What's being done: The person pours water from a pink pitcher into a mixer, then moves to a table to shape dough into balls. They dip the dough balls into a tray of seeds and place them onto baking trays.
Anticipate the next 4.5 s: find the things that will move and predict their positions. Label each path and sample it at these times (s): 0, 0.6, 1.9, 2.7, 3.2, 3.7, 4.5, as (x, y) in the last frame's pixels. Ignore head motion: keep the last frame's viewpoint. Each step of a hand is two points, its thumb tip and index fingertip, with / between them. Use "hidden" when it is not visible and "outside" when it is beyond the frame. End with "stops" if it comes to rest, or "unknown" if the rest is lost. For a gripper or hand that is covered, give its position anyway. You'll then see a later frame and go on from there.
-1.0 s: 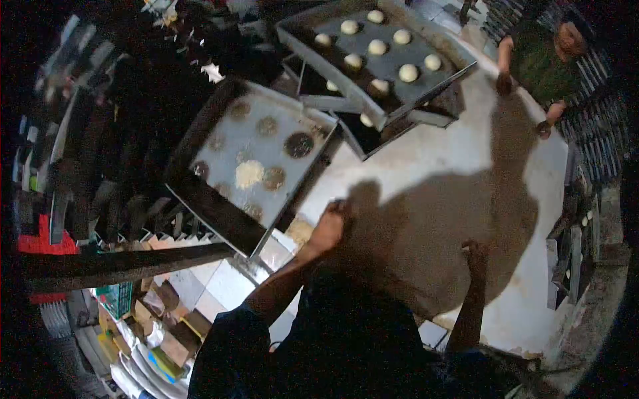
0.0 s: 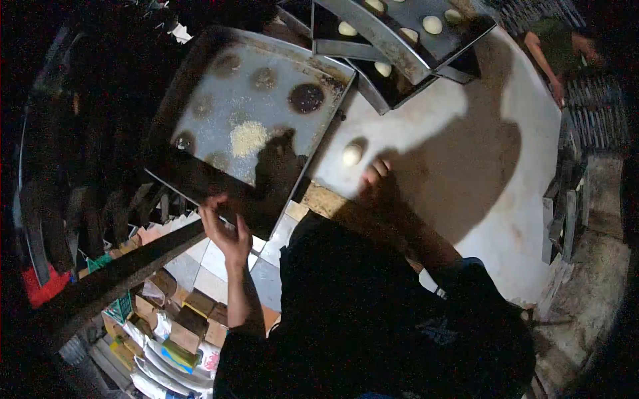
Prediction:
pale round dough ball: hidden hidden (250, 146) (526, 199) (574, 241) (586, 239) (586, 239)
pale round dough ball: (351, 155) (351, 155) hidden hidden hidden hidden (386, 190)
left hand: (231, 210)/(224, 197) (280, 190)/(279, 181) (200, 228)/(189, 219) (335, 152)/(350, 148) (349, 148)/(335, 129) (423, 196)/(418, 169) (324, 247)/(320, 235)
right hand: (367, 165)/(371, 162) (401, 178)/(403, 172) (264, 147)/(253, 134) (509, 206)/(513, 185) (573, 239)/(576, 238) (583, 218)/(589, 217) (393, 181)/(398, 174)

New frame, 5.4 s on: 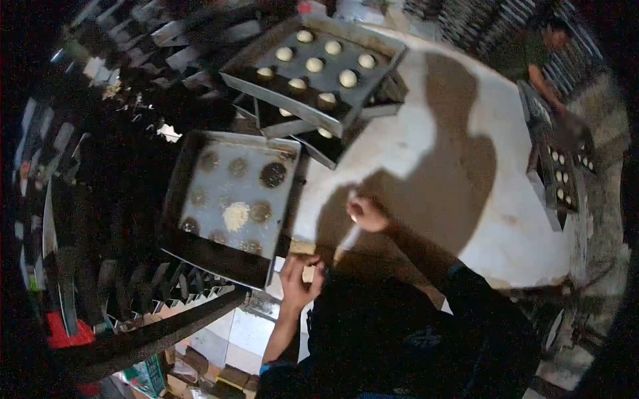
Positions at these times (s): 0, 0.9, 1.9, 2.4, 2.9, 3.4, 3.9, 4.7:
pale round dough ball: (354, 209) (284, 241) (242, 252) (525, 306) (572, 280) (594, 240) (591, 183) (591, 172)
left hand: (318, 262)/(315, 256) (302, 230)/(294, 221) (256, 331)/(246, 329) (452, 287)/(453, 280) (505, 257)/(503, 244) (557, 256)/(555, 252) (543, 261)/(540, 257) (557, 256)/(555, 249)
right hand: (344, 212)/(348, 212) (307, 240)/(291, 222) (254, 246)/(241, 233) (502, 306)/(507, 291) (559, 282)/(555, 275) (583, 239)/(581, 237) (586, 181)/(585, 178) (577, 206)/(579, 202)

